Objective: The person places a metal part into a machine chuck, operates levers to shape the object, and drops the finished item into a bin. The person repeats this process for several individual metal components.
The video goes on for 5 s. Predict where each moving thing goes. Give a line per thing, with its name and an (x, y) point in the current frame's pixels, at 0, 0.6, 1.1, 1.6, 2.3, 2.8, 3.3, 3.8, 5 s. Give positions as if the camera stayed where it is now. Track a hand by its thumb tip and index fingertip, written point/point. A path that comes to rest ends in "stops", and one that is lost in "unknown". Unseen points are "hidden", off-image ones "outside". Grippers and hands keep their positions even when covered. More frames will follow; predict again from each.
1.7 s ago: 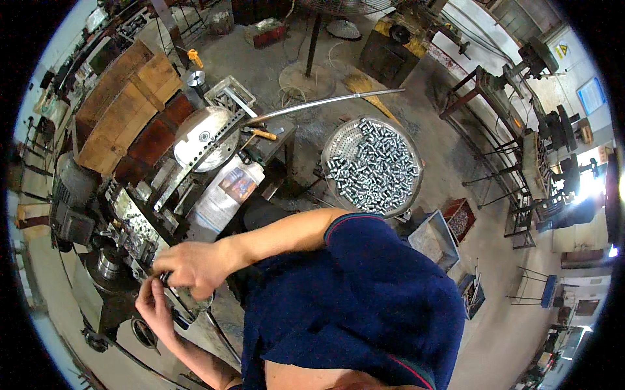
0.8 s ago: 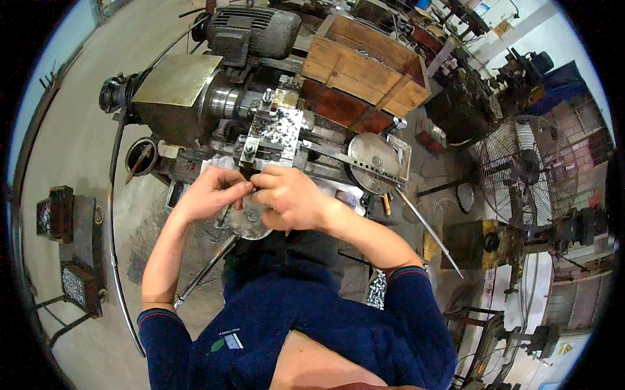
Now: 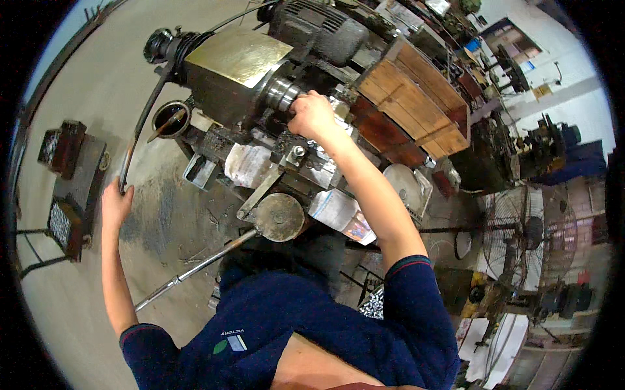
long curved chuck lever: (124, 180) (100, 151) (117, 136) (117, 136) (117, 136) (117, 136) (117, 136) (117, 136) (132, 129)
straight steel feed lever: (425, 267) (425, 267) (432, 273) (404, 265) (372, 277) (427, 257) (431, 264) stops
short dark control handle: hidden hidden (183, 151) (157, 188) (169, 171) (190, 165) (183, 171) hidden hidden
left hand: (131, 189)/(122, 184) (102, 154)/(98, 147) (180, 173)/(180, 167) (159, 193)/(157, 193) (170, 176)/(170, 174) (195, 169)/(184, 172) (189, 179)/(183, 171) (108, 128)/(105, 125) (126, 155)/(124, 158)
right hand: (297, 124)/(298, 115) (315, 135)/(309, 114) (414, 237)/(418, 224) (407, 287)/(413, 289) (371, 300)/(376, 302) (434, 261)/(436, 263) (410, 254)/(428, 244) (296, 128)/(299, 118) (428, 229)/(432, 216)

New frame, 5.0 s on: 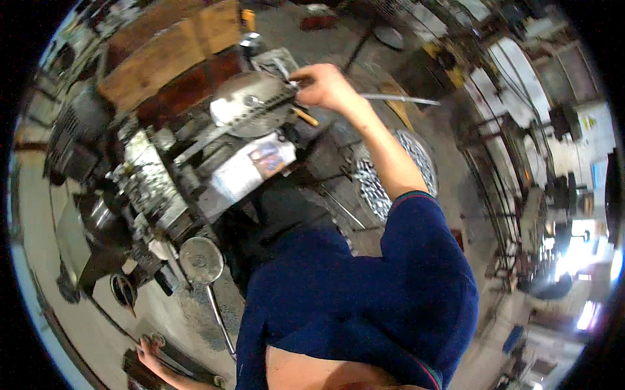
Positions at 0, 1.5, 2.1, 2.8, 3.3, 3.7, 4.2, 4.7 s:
long curved chuck lever: (122, 331) (138, 370) (138, 370) (138, 370) (146, 359) (133, 361) (128, 347) (128, 347)
straight steel feed lever: (381, 97) (381, 97) (381, 97) (381, 97) (381, 97) (381, 97) (381, 97) (362, 97)
small metal sleeve: hidden (167, 250) (145, 253) (120, 194) stops
left hand: (140, 340)/(144, 341) (152, 249)/(180, 246) (139, 254)/(153, 256) (157, 362)/(157, 364) (167, 349)/(168, 355) (155, 375)/(151, 376) (153, 307)/(148, 308) (166, 292)/(162, 289)
right hand: (300, 96)/(291, 80) (203, 259)/(173, 260) (177, 266)/(156, 265) (134, 199)/(129, 191) (130, 203)/(126, 194) (127, 202)/(125, 194) (195, 154)/(176, 148) (356, 102)/(355, 83)

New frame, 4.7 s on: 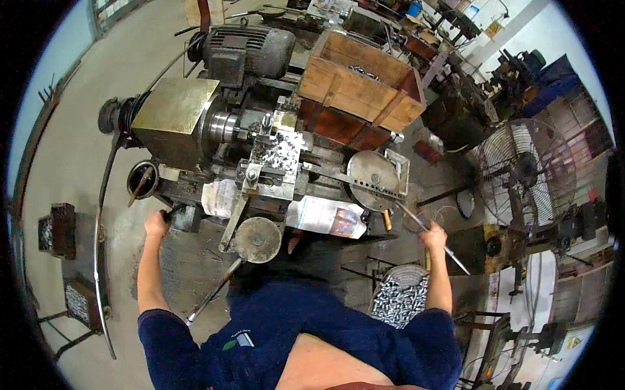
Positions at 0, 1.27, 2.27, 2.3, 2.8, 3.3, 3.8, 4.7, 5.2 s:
long curved chuck lever: (100, 214) (100, 214) (100, 214) (100, 214) (117, 229) (115, 214) (104, 219) (118, 238) (118, 238)
straight steel feed lever: (430, 234) (424, 246) (433, 236) stops
small metal sleeve: (246, 132) (246, 132) (246, 132) (246, 132) (234, 129) hidden hidden hidden hidden
small metal sleeve: hidden hidden hidden hidden hidden hidden (406, 282) (371, 234) (268, 200)
left hand: (165, 222)/(164, 217) (178, 219)/(167, 219) (102, 200)/(101, 193) (95, 202)/(93, 197) (127, 248)/(119, 258) (123, 221)/(123, 223) (111, 219)/(111, 230) (150, 192)/(150, 184) (268, 197)/(272, 212)
right hand: (423, 234)/(431, 221) (424, 252)/(430, 252) (263, 160)/(257, 140) (258, 157)/(254, 140) (242, 148)/(243, 142) (376, 113)/(381, 92) (406, 283)/(408, 278) (379, 250)/(374, 240) (285, 235)/(277, 217)

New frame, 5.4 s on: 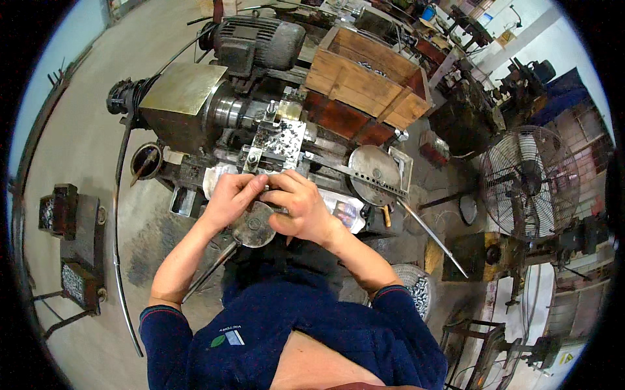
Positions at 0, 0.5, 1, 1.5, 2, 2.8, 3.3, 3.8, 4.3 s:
long curved chuck lever: (115, 210) (115, 210) (114, 223) (91, 199) (102, 187) stops
straight steel feed lever: (433, 236) (433, 236) (433, 236) (433, 236) (433, 236) (386, 263) (389, 259) (435, 228) (435, 229)
short dark control handle: hidden hidden hidden hidden (174, 198) (150, 235) (162, 208) (178, 197) (179, 197)
small metal sleeve: (267, 185) (246, 119) (247, 116) (253, 116) (248, 118) stops
left hand: (264, 179)/(257, 196) (139, 164)/(143, 178) (124, 235)/(118, 241) (86, 224)/(83, 221) (176, 210)/(171, 201) (153, 239)/(153, 238) (164, 213)/(161, 208) (182, 201)/(173, 205) (183, 201)/(176, 205)
right hand: (274, 216)/(270, 200) (254, 138)/(255, 129) (250, 135)/(250, 126) (252, 133)/(252, 124) (373, 185)/(372, 168) (379, 287)/(385, 285) (384, 280)/(388, 279) (433, 229)/(435, 229) (432, 229)/(436, 229)

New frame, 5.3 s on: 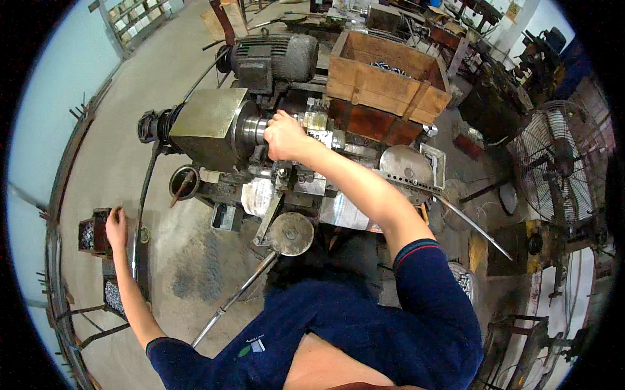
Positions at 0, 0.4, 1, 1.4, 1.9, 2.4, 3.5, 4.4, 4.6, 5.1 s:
long curved chuck lever: (140, 219) (149, 219) (156, 227) (155, 203) (145, 206) (146, 206) (153, 238) (150, 241) (148, 236) (122, 228)
small metal sleeve: (269, 132) (262, 133) (300, 113) hidden hidden hidden hidden hidden hidden hidden
small metal sleeve: hidden hidden hidden hidden (440, 287) (426, 280) (304, 196) (282, 129) stops
left hand: (126, 211)/(125, 210) (151, 236)/(146, 244) (165, 249)/(158, 251) (162, 215)/(161, 219) (151, 215)/(151, 222) (152, 214)/(150, 221) (297, 197)/(296, 207) (165, 253)/(159, 257) (166, 251)/(158, 254) (129, 250)/(125, 246)
right hand: (277, 151)/(276, 142) (271, 151)/(271, 145) (304, 128)/(308, 121) (401, 131)/(400, 110) (440, 288)/(442, 287) (427, 283)/(432, 280) (308, 230)/(299, 209) (280, 149)/(282, 140) stops

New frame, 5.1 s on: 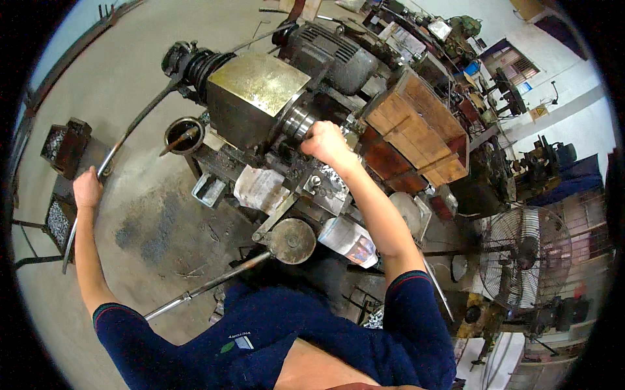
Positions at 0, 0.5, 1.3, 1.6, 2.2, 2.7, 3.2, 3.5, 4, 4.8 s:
long curved chuck lever: (107, 161) (169, 150) (169, 150) (169, 150) (169, 150) (169, 150) (169, 150) (166, 167) (173, 174) (192, 167)
straight steel feed lever: (435, 283) (435, 283) (396, 298) (378, 302) (422, 291) (431, 282) (435, 290) stops
short dark control handle: hidden (190, 186) (158, 207) (168, 197) (196, 182) (195, 185) hidden hidden hidden hidden
small metal sleeve: (310, 132) (296, 129) (296, 129) (296, 129) (296, 129) (296, 129) (296, 129) (287, 122) (395, 117) hidden
left hand: (95, 182)/(93, 176) (192, 189)/(189, 182) (162, 210)/(162, 210) (170, 200)/(172, 199) (198, 187)/(191, 179) (197, 192)/(188, 188) (146, 135)/(145, 129) (132, 181)/(118, 183) (146, 180)/(145, 183) (138, 162)/(133, 167)
right hand: (308, 146)/(313, 142) (389, 213)/(391, 198) (387, 311)/(394, 311) (364, 316)/(370, 316) (419, 291)/(424, 293) (418, 280)/(434, 275) (338, 177)/(342, 158) (297, 149)/(298, 141) (397, 140)/(402, 130) (382, 329)/(382, 326)

